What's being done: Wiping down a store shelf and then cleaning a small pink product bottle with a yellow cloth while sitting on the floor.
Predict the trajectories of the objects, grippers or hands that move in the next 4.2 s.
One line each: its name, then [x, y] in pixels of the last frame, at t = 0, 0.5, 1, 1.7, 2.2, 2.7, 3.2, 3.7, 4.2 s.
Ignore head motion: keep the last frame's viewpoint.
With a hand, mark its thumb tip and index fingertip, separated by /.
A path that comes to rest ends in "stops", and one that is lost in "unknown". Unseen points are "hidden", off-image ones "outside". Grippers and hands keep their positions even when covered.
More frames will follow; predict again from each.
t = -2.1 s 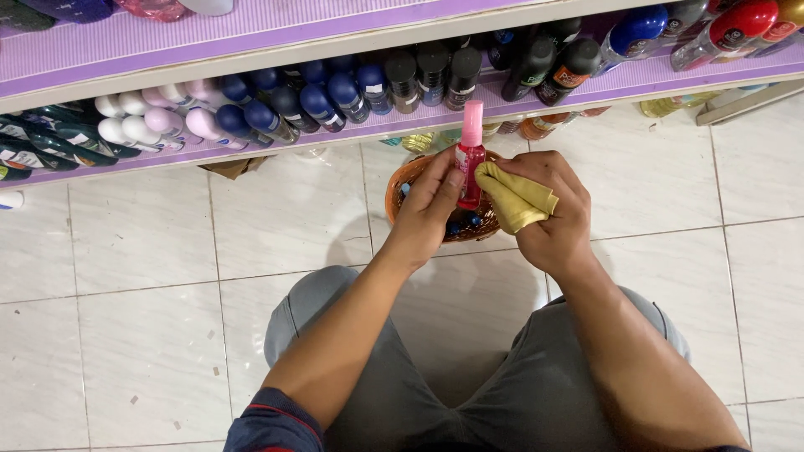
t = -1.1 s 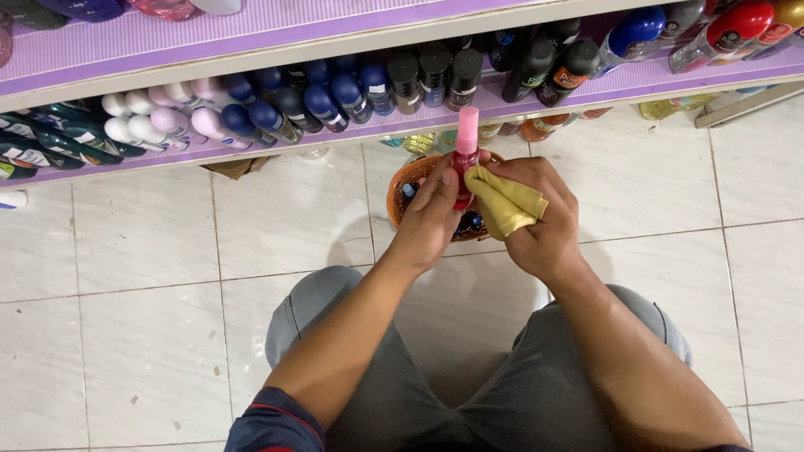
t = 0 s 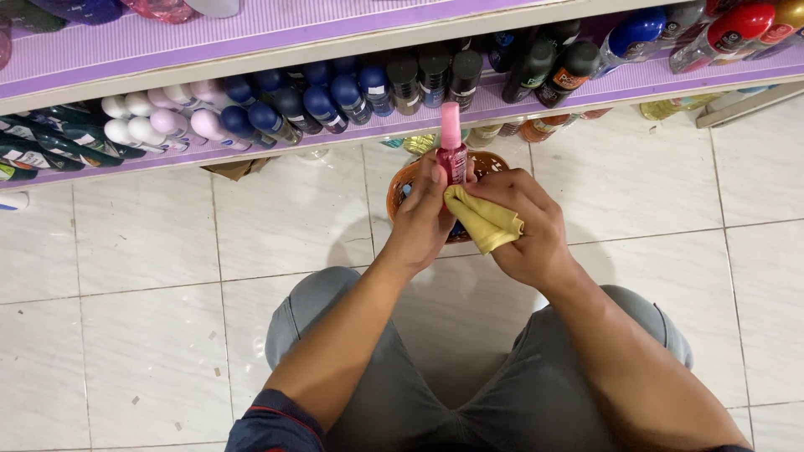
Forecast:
small pink spray bottle: [452, 156] [469, 166] [457, 164] [444, 218] [405, 375] [310, 449] outside hidden hidden
yellow cloth: [484, 218] [521, 189] [495, 220] [505, 251] [492, 426] outside outside outside outside
left hand: [432, 170]/[457, 151] [447, 165]/[476, 151] [434, 163]/[469, 161] [450, 240]/[454, 201] [418, 406]/[420, 359] outside/[329, 421] outside unknown
right hand: [460, 207]/[468, 192] [500, 176]/[505, 166] [476, 206]/[473, 204] [489, 241]/[488, 223] [479, 438]/[467, 400] outside outside outside outside

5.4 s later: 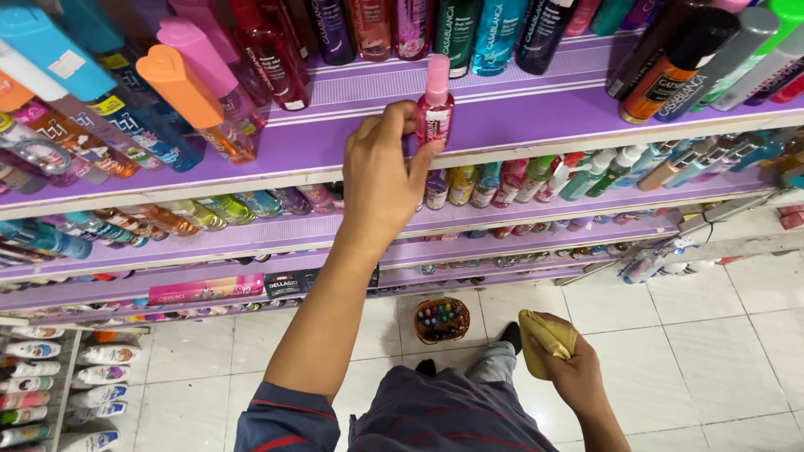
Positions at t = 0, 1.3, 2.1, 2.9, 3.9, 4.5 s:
small pink spray bottle: [435, 109] [569, 86] [568, 88] [573, 90] [589, 124] [589, 124]
yellow cloth: [546, 340] [546, 348] [546, 350] [548, 350] [560, 361] [592, 368]
left hand: [437, 149]/[417, 114] [558, 121]/[540, 104] [553, 125]/[536, 105] [560, 129]/[539, 100] [428, 296]/[419, 260] [439, 342]/[429, 308]
right hand: [534, 346]/[536, 318] [534, 349]/[538, 326] [533, 351]/[537, 328] [535, 351]/[539, 329] [547, 363]/[549, 337] [568, 365]/[573, 343]

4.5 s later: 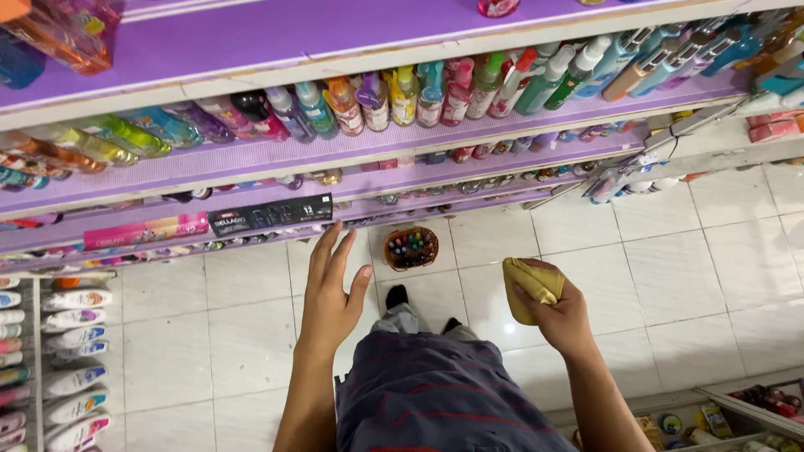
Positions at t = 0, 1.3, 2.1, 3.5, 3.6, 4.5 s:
yellow cloth: [533, 288] [452, 228] [438, 220] stops
left hand: [368, 266]/[356, 231] [391, 234]/[388, 217] [383, 230]/[383, 226] [376, 214]/[386, 206] [374, 211]/[384, 203] [370, 210]/[387, 202]
right hand: [509, 286]/[517, 265] [438, 229]/[442, 214] [427, 223]/[428, 208] stops

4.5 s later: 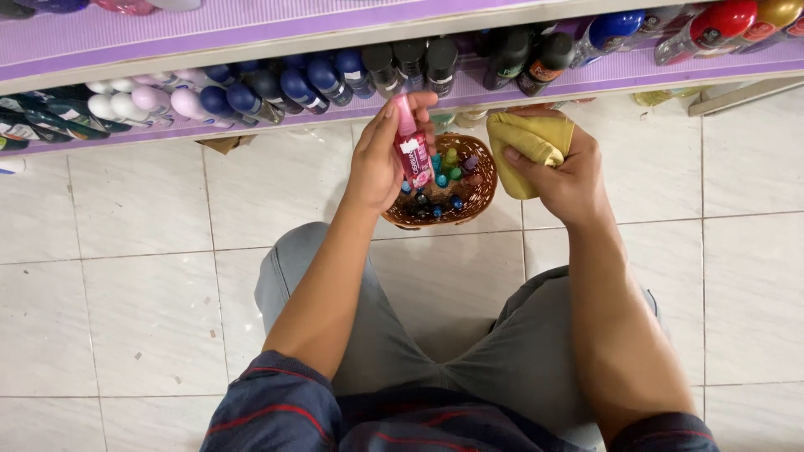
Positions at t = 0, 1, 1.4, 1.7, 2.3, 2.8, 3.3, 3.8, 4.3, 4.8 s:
small pink spray bottle: [412, 147] [420, 307] [387, 400] hidden hidden hidden hidden hidden hidden hidden
yellow cloth: [529, 147] [603, 331] [737, 451] outside hidden hidden hidden hidden hidden hidden
left hand: [392, 106]/[430, 93] [441, 296]/[433, 198] [406, 449]/[412, 304] unknown
right hand: [501, 151]/[513, 121] [583, 339]/[577, 285] outside/[684, 373] outside unknown

